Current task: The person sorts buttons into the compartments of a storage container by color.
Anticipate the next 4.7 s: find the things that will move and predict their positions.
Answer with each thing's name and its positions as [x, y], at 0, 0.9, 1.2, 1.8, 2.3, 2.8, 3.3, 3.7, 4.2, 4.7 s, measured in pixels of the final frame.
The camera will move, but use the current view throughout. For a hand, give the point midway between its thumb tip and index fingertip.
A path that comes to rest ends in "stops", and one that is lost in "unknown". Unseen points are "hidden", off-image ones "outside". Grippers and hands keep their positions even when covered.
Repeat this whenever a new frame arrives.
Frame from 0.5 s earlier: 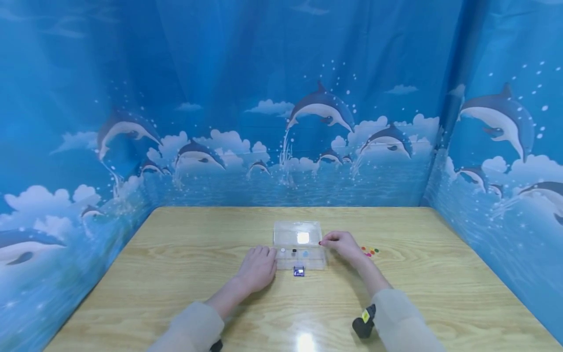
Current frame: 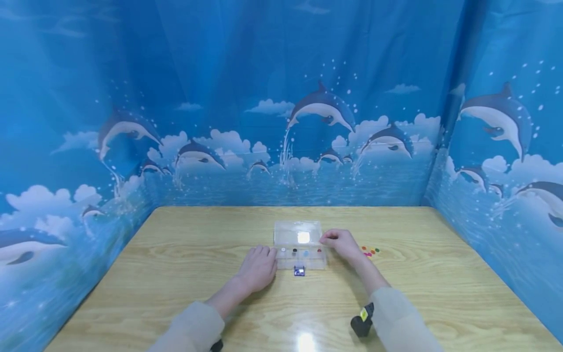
right hand: [321, 241] [344, 235] [351, 237] [368, 239] [373, 245] [367, 257] [367, 260] stops

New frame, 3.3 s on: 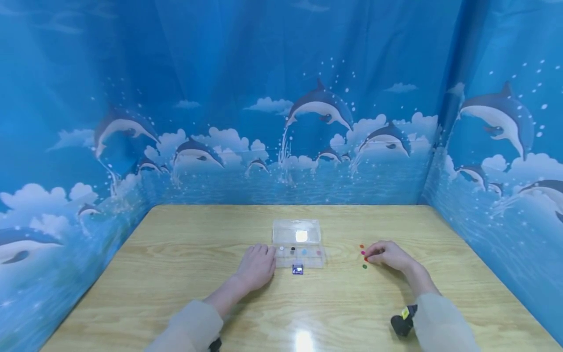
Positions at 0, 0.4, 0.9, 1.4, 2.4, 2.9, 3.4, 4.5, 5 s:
red button: [366, 259] [365, 258] [364, 259] [363, 259] [362, 252] [356, 245] [345, 241] [323, 239] [318, 241]
right hand: [365, 258] [364, 258] [363, 260] [362, 260] [365, 254] [357, 246] [347, 241] [324, 240] [319, 241]

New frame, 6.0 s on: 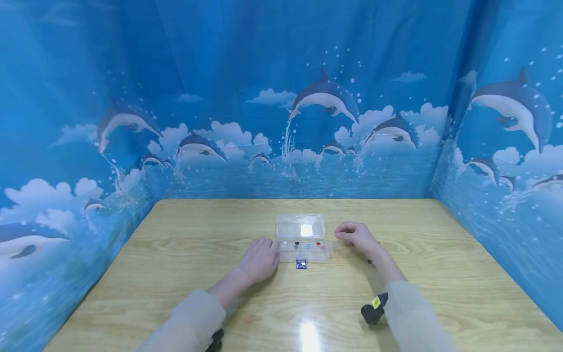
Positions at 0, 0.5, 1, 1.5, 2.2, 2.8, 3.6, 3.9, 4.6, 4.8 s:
right hand: [335, 233] [349, 231] [360, 233] [371, 232] [369, 236] [367, 240] [369, 244] [369, 243] [366, 239] [363, 237]

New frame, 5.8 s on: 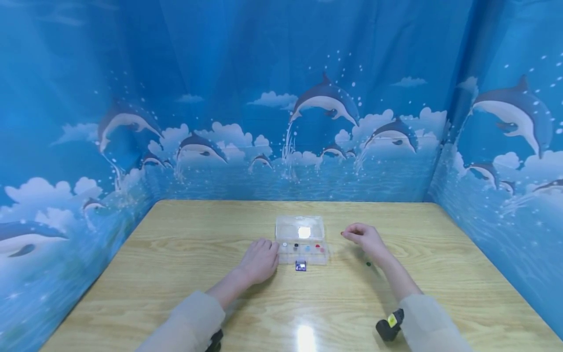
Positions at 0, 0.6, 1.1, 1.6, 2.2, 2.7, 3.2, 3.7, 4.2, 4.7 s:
orange button: [341, 233] [331, 240] [324, 244] [321, 246] [317, 256] stops
right hand: [343, 234] [332, 240] [325, 244] [321, 247] [334, 240] [350, 236] [363, 235] [375, 236] [380, 241] [376, 245]

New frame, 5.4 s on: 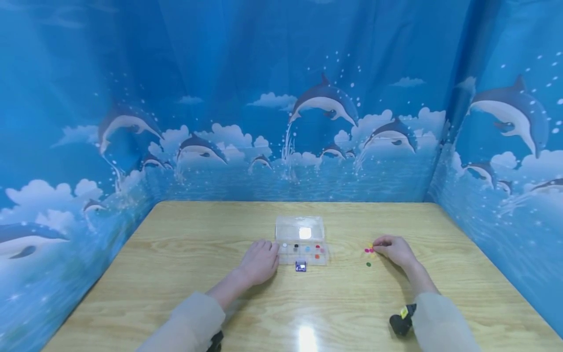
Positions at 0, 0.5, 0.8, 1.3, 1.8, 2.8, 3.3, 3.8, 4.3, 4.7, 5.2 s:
orange button: [373, 247] [373, 246] [373, 246] [374, 244] [375, 240] [365, 233] [354, 230] [342, 234] [332, 238] [326, 243] [322, 256]
right hand: [375, 247] [375, 249] [375, 248] [375, 245] [376, 240] [366, 233] [356, 231] [343, 234] [332, 239] [326, 244] [324, 246]

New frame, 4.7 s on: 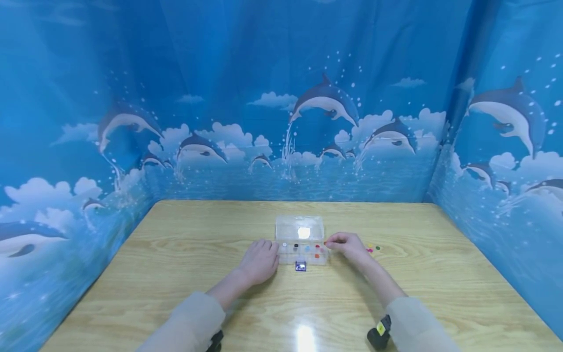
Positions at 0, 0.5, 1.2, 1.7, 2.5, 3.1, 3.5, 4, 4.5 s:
orange button: [325, 243] [322, 256] stops
right hand: [326, 244] [324, 246] [342, 240] [358, 240] [371, 247] [372, 250] stops

